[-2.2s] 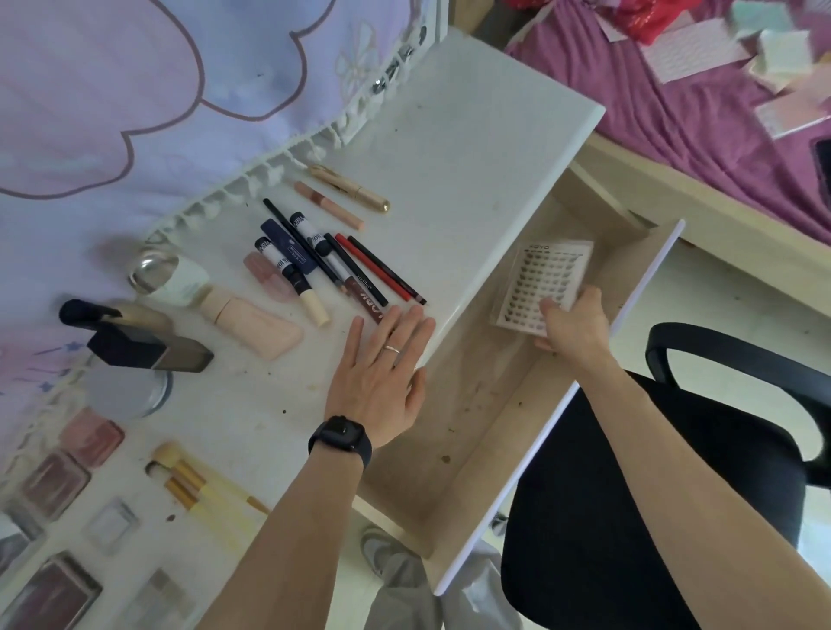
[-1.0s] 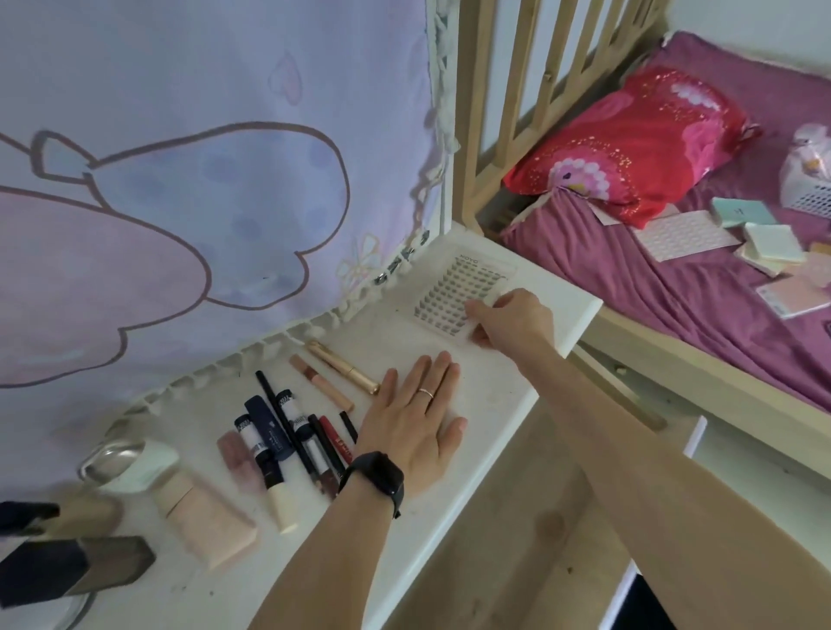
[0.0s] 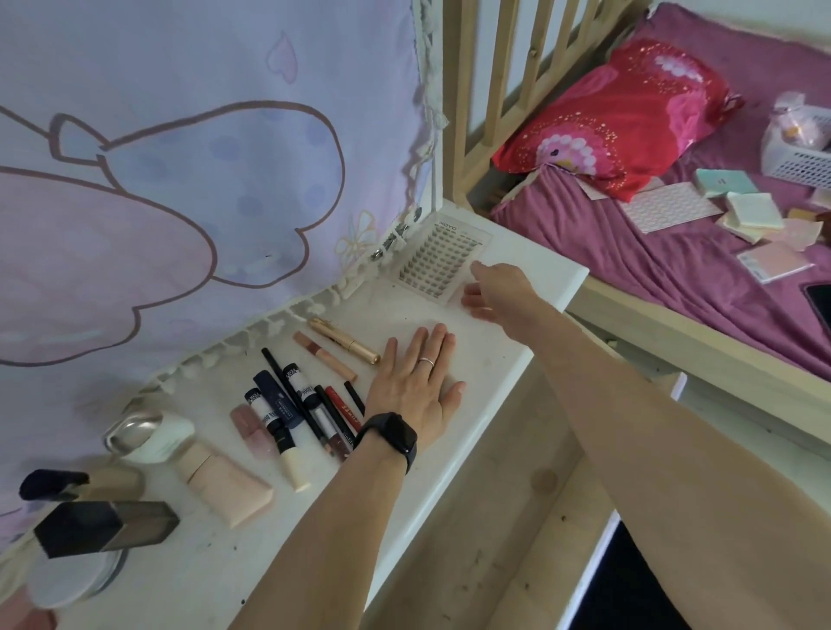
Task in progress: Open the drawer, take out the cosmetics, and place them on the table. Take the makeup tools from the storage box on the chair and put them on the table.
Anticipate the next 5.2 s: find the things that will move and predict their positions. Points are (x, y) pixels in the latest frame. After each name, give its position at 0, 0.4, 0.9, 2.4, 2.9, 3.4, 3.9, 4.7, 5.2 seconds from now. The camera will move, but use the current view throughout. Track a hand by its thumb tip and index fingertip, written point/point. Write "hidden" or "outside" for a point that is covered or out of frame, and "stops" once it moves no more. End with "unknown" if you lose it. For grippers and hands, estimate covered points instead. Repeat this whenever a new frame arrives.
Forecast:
wooden drawer with lilac front: (545, 520) (545, 520) (563, 609) (489, 470) (479, 543) (479, 543) hidden hidden hidden
left hand: (455, 379)/(445, 330) (459, 421)/(455, 380) (389, 593)/(402, 531) (381, 612)/(397, 533) (373, 615)/(397, 531) unknown
right hand: (474, 264)/(468, 281) (649, 500)/(636, 496) (595, 579)/(542, 569) (456, 488)/(438, 485) outside/(482, 618) unknown

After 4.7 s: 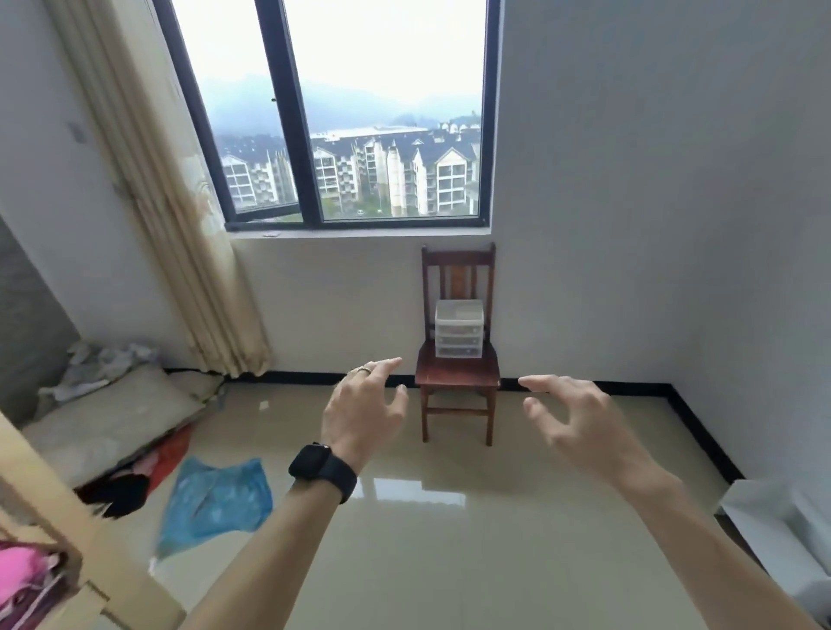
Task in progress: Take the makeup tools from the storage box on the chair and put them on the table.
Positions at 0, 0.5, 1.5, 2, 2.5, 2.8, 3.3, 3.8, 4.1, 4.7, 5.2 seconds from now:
clear plastic organizer drawer: (458, 352) (458, 352) (458, 352) (458, 352) (462, 345) (465, 345) (466, 352) (464, 358) (464, 353) (464, 339) (461, 333)
pink rounded compact: hidden hidden hidden hidden hidden (455, 302) (455, 302) (455, 302) (455, 302) (457, 316) (438, 307)
left hand: (400, 385)/(397, 355) (427, 301)/(426, 289) (436, 304)/(436, 300) (444, 317)/(446, 311) (444, 317)/(446, 313) (444, 317)/(445, 314) (444, 317)/(446, 314) (445, 317)/(446, 314) (445, 318)/(446, 314) (465, 333)/(449, 333) (444, 325)/(430, 325)
right hand: (527, 403)/(516, 381) (498, 306)/(493, 299) (472, 310)/(469, 309) (471, 323)/(461, 327) (471, 317)/(460, 328) (469, 318)/(461, 332) (465, 336)/(466, 342) (464, 347)/(467, 352) (465, 343)/(470, 348) (475, 336)/(478, 337) (455, 329)/(464, 334)

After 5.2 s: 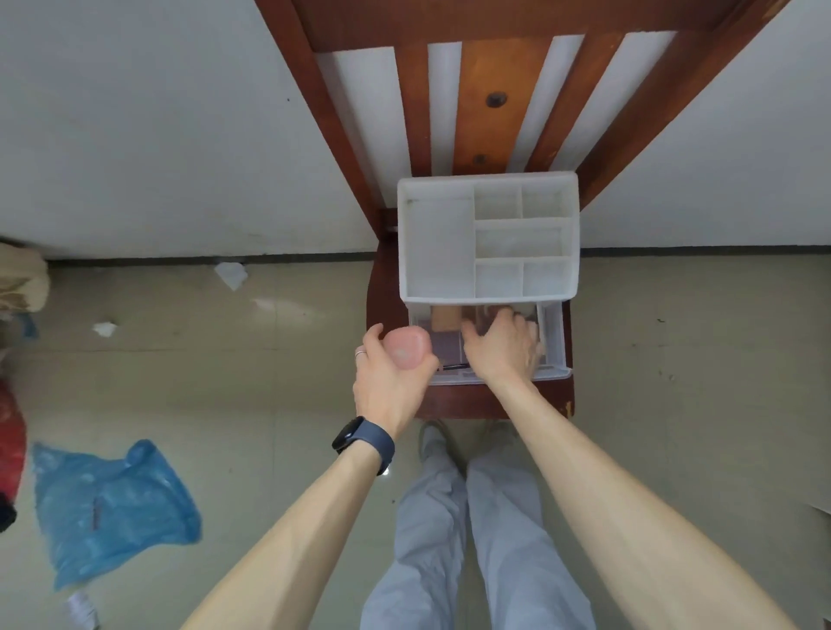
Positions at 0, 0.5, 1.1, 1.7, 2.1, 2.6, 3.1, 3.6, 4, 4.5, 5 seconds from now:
pink rounded compact: (406, 346) (392, 341) (306, 405) hidden hidden hidden hidden hidden hidden hidden outside
peach eyeshadow palette: (454, 318) (454, 323) (561, 371) hidden hidden hidden hidden hidden hidden hidden outside
left hand: (431, 355)/(381, 325) (413, 343)/(384, 327) (347, 366)/(336, 346) outside unknown
right hand: (467, 321)/(494, 321) (454, 321)/(472, 333) (552, 378)/(550, 352) unknown

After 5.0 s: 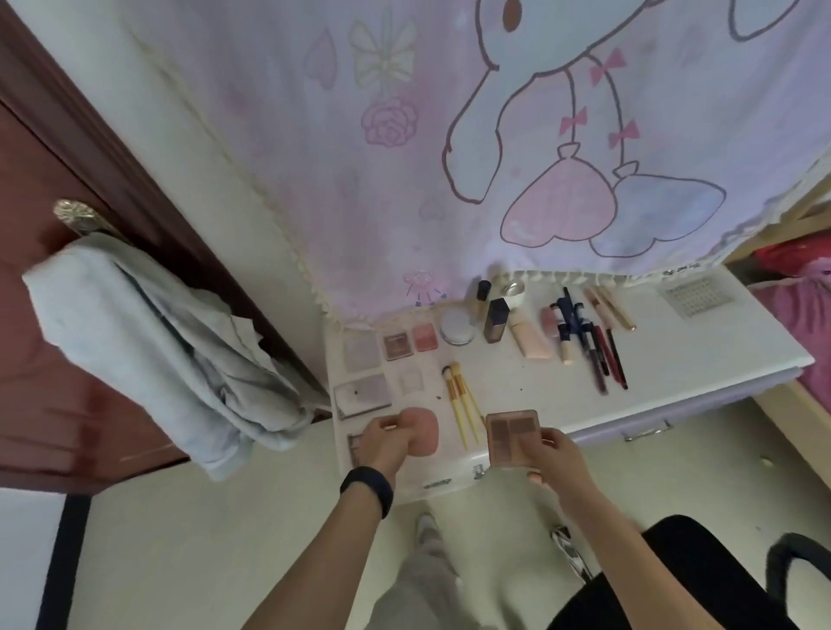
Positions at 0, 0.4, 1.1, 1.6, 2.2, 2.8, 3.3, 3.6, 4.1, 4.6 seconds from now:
pink rounded compact: (418, 431) (434, 387) (448, 374) stops
peach eyeshadow palette: (513, 438) (515, 394) (513, 370) (543, 363) (494, 391) (458, 416) stops
bunch of yellow makeup brushes: (462, 403) (462, 403) (462, 403) (493, 383) (501, 379) stops
left hand: (412, 436)/(400, 419) (427, 380)/(419, 377) (437, 371)/(429, 373) (501, 394)/(490, 391) (451, 407)/(445, 401) (423, 434)/(417, 414) (424, 434)/(418, 415) (419, 434)/(421, 414) (445, 428)/(462, 411) outside
right hand: (522, 437)/(525, 438) (522, 395)/(525, 395) (515, 370)/(518, 369) (549, 363)/(550, 359) (500, 394)/(499, 389) (468, 411)/(480, 417) (472, 414)/(481, 413) (484, 416)/(487, 409) (553, 486)/(548, 470) outside

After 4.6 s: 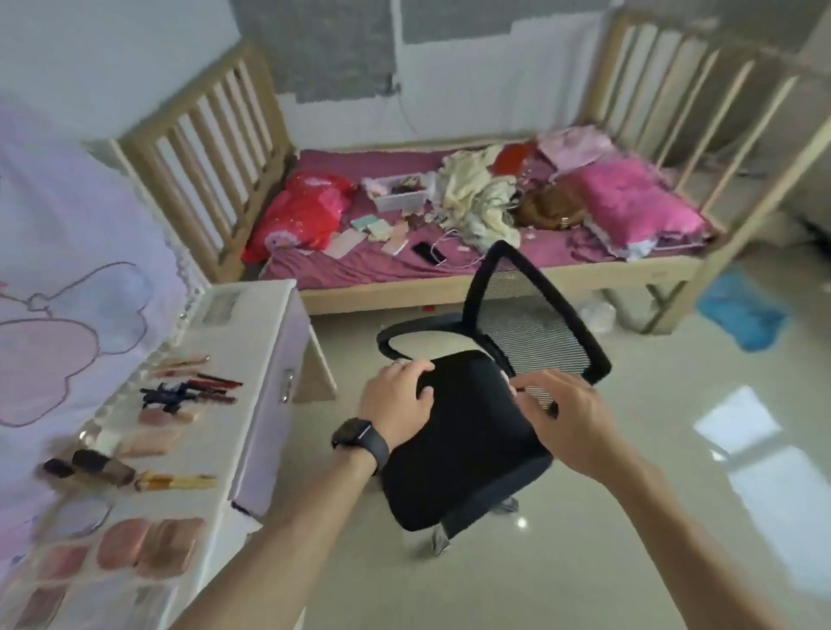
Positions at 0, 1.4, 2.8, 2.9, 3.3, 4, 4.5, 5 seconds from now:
left hand: (429, 384)/(431, 362) outside outside outside outside outside outside outside
right hand: (521, 397)/(510, 385) outside outside outside outside outside outside outside

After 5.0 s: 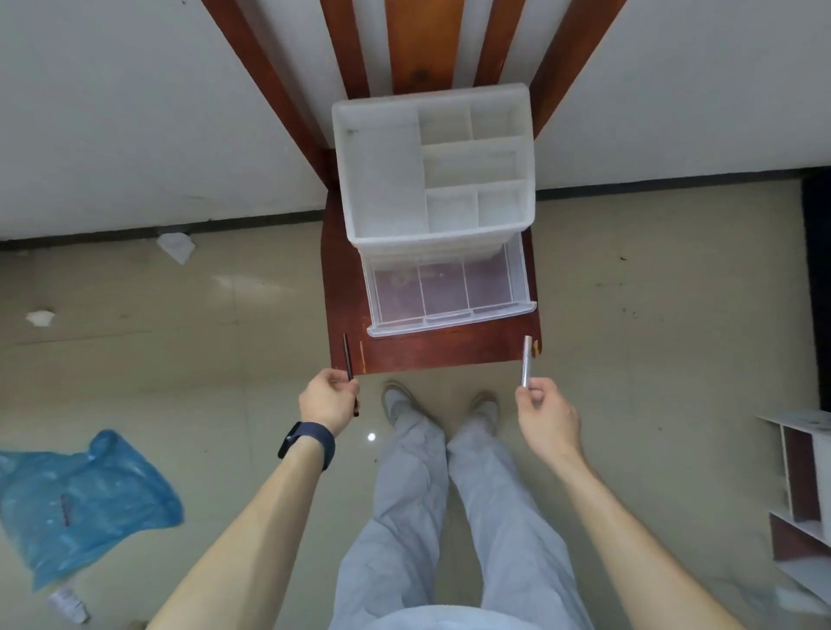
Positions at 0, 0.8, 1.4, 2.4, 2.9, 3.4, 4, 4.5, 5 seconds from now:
clear plastic organizer drawer: (448, 291) (448, 291) (448, 291) (444, 259) (422, 267) (422, 267) (422, 267) (422, 267) hidden
black makeup pencil: (351, 373) (381, 353) (381, 352) (381, 352) (381, 352) (380, 340) (376, 391) (224, 448) hidden
slim silver makeup tube: (526, 366) (507, 339) (512, 335) hidden hidden (506, 328) (492, 403) (460, 403) hidden
left hand: (353, 381)/(350, 381) (385, 360)/(370, 353) (350, 332)/(359, 332) (364, 281)/(359, 225) (355, 305)/(344, 249) (384, 347)/(366, 341) (377, 395)/(369, 397) (224, 435)/(213, 442) unknown
right hand: (522, 391)/(520, 390) (502, 354)/(519, 346) (538, 322)/(533, 319) (446, 293)/(462, 266) (466, 322)/(468, 308) (501, 342)/(524, 323) (491, 403)/(491, 398) (441, 387)/(421, 366) unknown

